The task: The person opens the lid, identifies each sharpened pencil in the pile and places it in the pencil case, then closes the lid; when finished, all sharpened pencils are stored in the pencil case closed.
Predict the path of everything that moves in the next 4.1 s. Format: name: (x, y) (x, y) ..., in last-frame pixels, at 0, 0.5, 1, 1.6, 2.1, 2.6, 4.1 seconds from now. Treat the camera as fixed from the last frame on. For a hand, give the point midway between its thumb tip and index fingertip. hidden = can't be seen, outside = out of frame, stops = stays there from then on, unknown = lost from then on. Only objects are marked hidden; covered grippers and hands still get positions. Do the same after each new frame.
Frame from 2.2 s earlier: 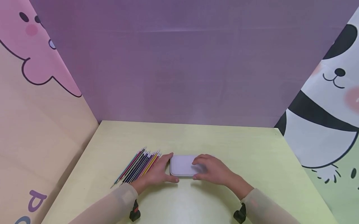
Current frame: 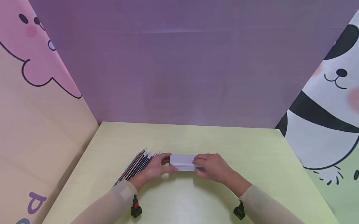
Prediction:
right hand: (202, 164) (205, 163) (222, 161) (223, 158) (223, 150) (222, 144) (224, 164)

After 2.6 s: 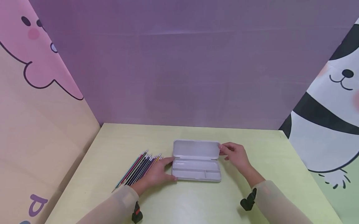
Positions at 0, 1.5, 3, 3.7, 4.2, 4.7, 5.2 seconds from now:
left hand: (183, 166) (184, 167) (165, 160) (141, 161) (141, 162) (142, 161) (142, 157)
right hand: (224, 146) (227, 167) (222, 170) stops

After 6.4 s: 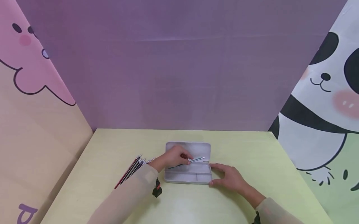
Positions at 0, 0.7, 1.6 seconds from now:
teal pencil: (185, 163) (188, 170) (189, 172)
left hand: (197, 160) (201, 168) (199, 166)

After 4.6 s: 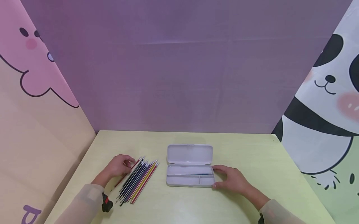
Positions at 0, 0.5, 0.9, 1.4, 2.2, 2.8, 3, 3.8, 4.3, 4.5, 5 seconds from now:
red pencil: (126, 174) (126, 170) (145, 163) (179, 166) (189, 171) stops
left hand: (142, 165) (143, 160) (161, 157) (192, 162) (202, 169) (202, 170) (202, 169) (188, 161) (156, 158) (148, 161) (144, 168)

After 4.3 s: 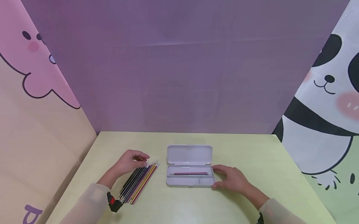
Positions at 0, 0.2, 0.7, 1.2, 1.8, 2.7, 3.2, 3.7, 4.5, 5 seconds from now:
black pencil: (131, 177) (131, 177) (131, 177) (132, 175) (131, 171) (137, 162) (167, 158) (186, 167) (190, 172) (190, 172)
left hand: (156, 159) (148, 161) (144, 169) (145, 170) (144, 168) (148, 158) (176, 156) (194, 164) (198, 169) (197, 170)

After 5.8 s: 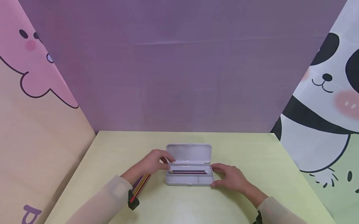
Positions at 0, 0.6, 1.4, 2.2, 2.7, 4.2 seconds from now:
black pencil: (130, 178) (130, 178) (130, 178) (130, 175) (129, 174) (152, 158)
left hand: (179, 163) (150, 160) (145, 169) (145, 167) (142, 166) (166, 153)

